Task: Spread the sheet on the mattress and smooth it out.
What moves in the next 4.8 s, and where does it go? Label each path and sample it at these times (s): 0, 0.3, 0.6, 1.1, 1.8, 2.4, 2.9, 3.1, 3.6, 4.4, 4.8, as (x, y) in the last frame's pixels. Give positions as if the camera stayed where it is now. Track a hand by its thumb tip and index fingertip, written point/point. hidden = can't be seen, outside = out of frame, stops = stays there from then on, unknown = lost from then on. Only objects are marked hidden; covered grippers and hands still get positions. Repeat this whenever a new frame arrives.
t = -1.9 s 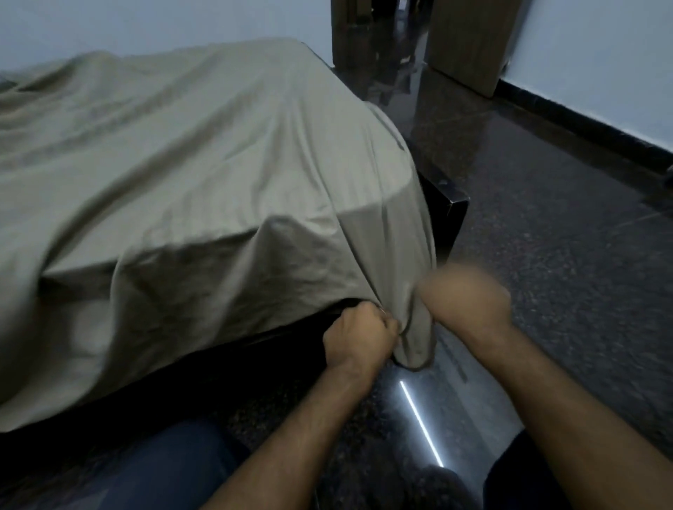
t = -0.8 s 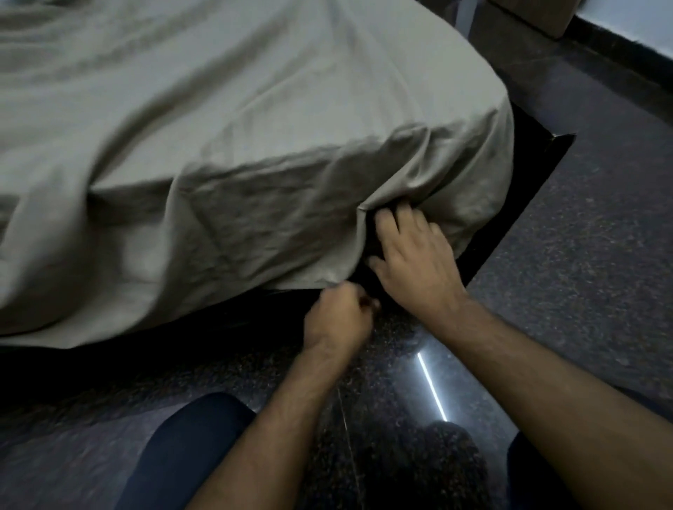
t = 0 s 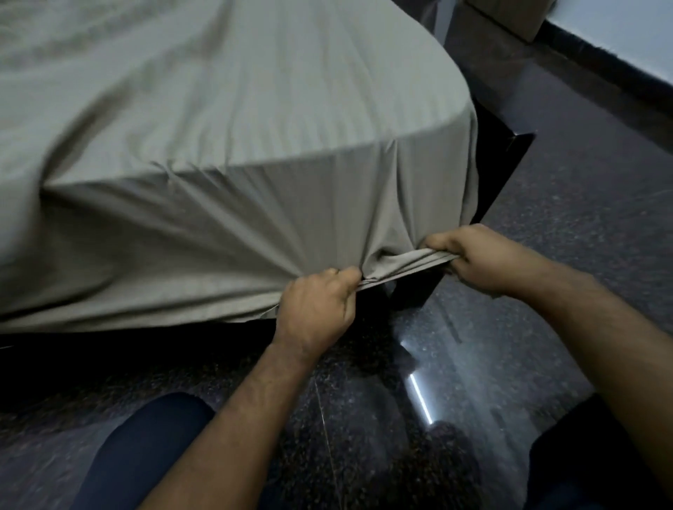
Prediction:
olive green bed sheet: (231, 126) (221, 128) (247, 130) (236, 119) (224, 111) (222, 114) (210, 111) (213, 106) (176, 108) (166, 103) (219, 113)
left hand: (349, 293)/(344, 294) (350, 330)/(348, 329) (352, 307)/(352, 301) (365, 274)/(353, 249) (377, 273)/(362, 254) (385, 267)/(368, 251) (361, 259)/(360, 257) (357, 269)/(346, 260) (277, 272)/(276, 273) (278, 267)/(269, 276) (351, 272)/(343, 276)
right hand: (443, 265)/(430, 269) (448, 314)/(441, 324) (438, 277)/(420, 271) (409, 256)/(406, 244) (429, 256)/(423, 250) (408, 249)/(420, 262) (391, 257)/(385, 249) (390, 243)/(393, 253) (330, 266)/(327, 260) (302, 271)/(309, 268) (412, 268)/(416, 250)

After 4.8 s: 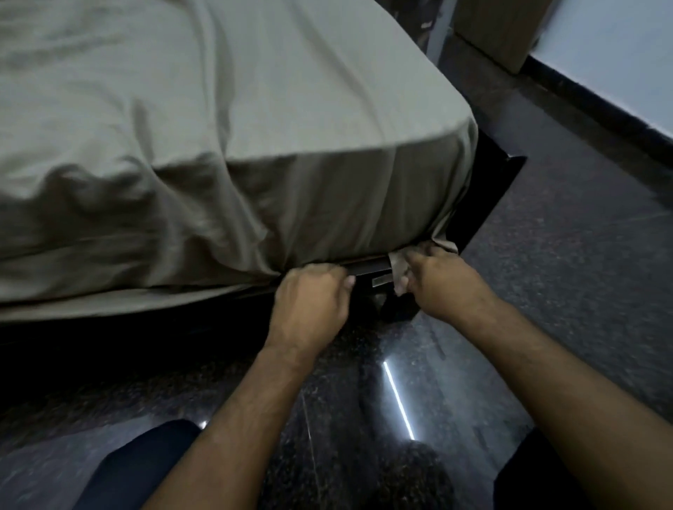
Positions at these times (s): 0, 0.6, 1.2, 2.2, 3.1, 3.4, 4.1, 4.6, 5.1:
olive green bed sheet: (221, 121) (226, 118) (237, 118) (129, 87) (1, 60) (6, 55) (62, 73) (85, 84) (13, 49)
left hand: (345, 283)/(337, 286) (382, 278)/(390, 254) (392, 263)/(394, 249) (288, 176)/(284, 157) (193, 167)/(196, 159) (139, 183)/(141, 182) (156, 220)/(107, 133) outside outside
right hand: (404, 281)/(408, 264) (395, 249)/(399, 258) (416, 251)/(423, 220) (318, 158)/(329, 123) (271, 154)/(275, 157) (232, 161)/(232, 165) (179, 189)/(182, 147) (16, 214)/(10, 206) outside

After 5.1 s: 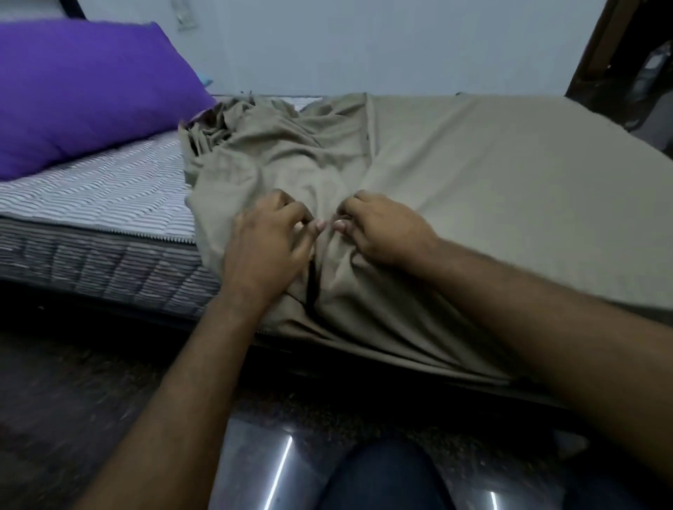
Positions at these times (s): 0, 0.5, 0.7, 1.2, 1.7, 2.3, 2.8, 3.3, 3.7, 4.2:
olive green bed sheet: (442, 200) (350, 186) (341, 160) (319, 166) (308, 173) (324, 157) (298, 157) (234, 113) (202, 133) (155, 145)
left hand: (324, 219)/(307, 224) (246, 195)/(240, 203) (244, 198)/(222, 185) (251, 214)/(236, 201) (262, 219)/(252, 223) (251, 189)/(244, 196) (237, 141)/(244, 158) (56, 100)/(91, 127) (69, 143)/(73, 146) outside
right hand: (337, 222)/(344, 216) (261, 191)/(277, 171) (272, 189)/(297, 170) (274, 206)/(293, 190) (283, 211)/(303, 200) (280, 185)/(297, 183) (235, 186)/(270, 176) (132, 138)/(129, 134) (100, 191)/(144, 172) (31, 202)/(45, 197)

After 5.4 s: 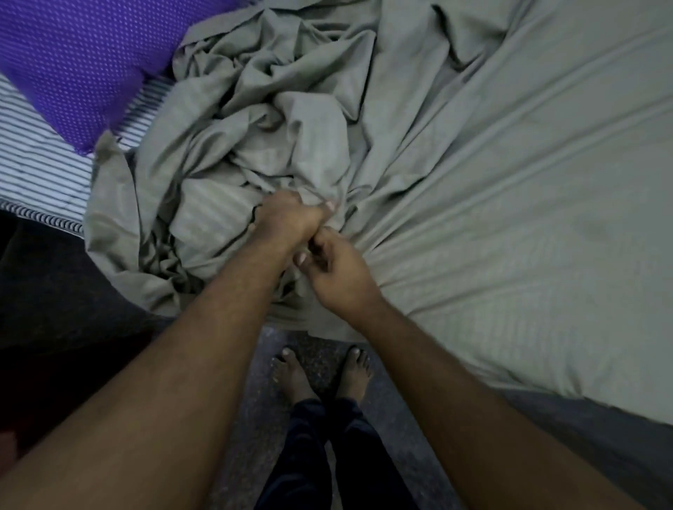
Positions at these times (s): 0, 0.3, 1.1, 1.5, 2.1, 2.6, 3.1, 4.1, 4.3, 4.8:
olive green bed sheet: (442, 189) (432, 174) (385, 182) (381, 198) (368, 210) (375, 205) (383, 172) (442, 61) outside outside
left hand: (338, 192)/(307, 211) (150, 127)/(135, 114) (322, 267)/(306, 249) (169, 251)/(169, 234) (263, 311)/(263, 277) (192, 293)/(203, 287) (247, 167)/(241, 150) outside outside outside
right hand: (300, 257)/(297, 253) (327, 249)/(346, 219) (333, 269)/(332, 266) (321, 268)/(305, 254) (316, 316)/(323, 307) (295, 290)/(297, 292) (292, 158)/(293, 130) outside outside outside

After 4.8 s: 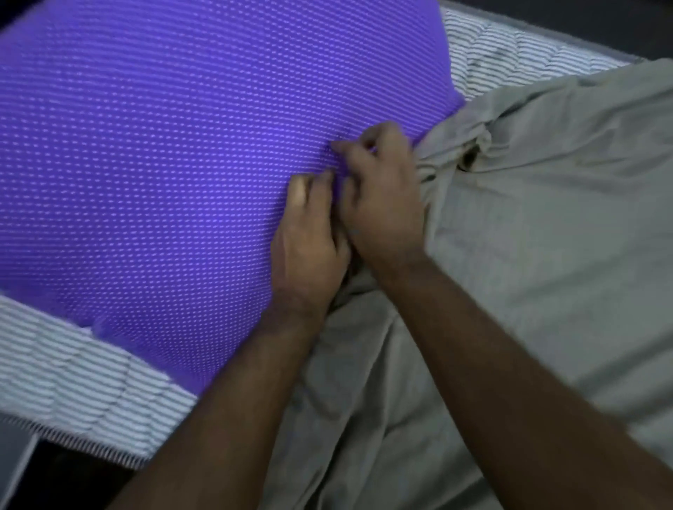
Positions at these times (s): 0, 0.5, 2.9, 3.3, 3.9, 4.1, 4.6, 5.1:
purple dotted pillow: (200, 147) (153, 137) outside outside outside outside outside outside
light blue pillow: hidden outside (613, 169) outside outside outside outside outside
left hand: (343, 203)/(333, 175) (141, 253)/outside outside outside outside outside outside outside
right hand: (352, 173)/(343, 141) (239, 236)/(273, 231) unknown

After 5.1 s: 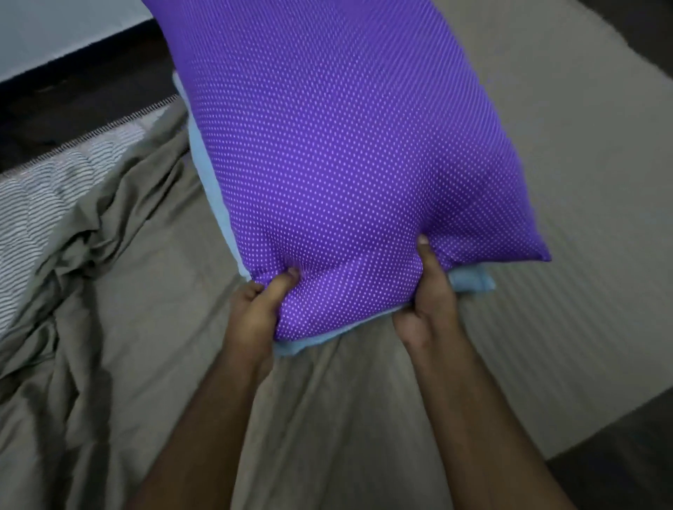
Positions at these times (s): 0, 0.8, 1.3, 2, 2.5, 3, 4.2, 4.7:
olive green bed sheet: (336, 379) (336, 379) (336, 379) (336, 379) (336, 379) (336, 379) (169, 321) (143, 313)
purple dotted pillow: (342, 137) outside outside outside outside (508, 174) hidden hidden
light blue pillow: (213, 195) (457, 84) (424, 138) (424, 130) (448, 145) stops
left hand: (301, 272)/(304, 271) (638, 182)/(655, 177) (625, 297)/(618, 290) (609, 326)/(620, 321) (644, 310)/(619, 315) (329, 325)/(335, 338) (79, 316)/(73, 318) (90, 289)/(79, 278)
right hand: (414, 230)/(404, 232) outside outside outside/(666, 274) outside/(646, 288) (357, 313)/(330, 327) (145, 264)/(146, 265) (151, 234)/(152, 205)

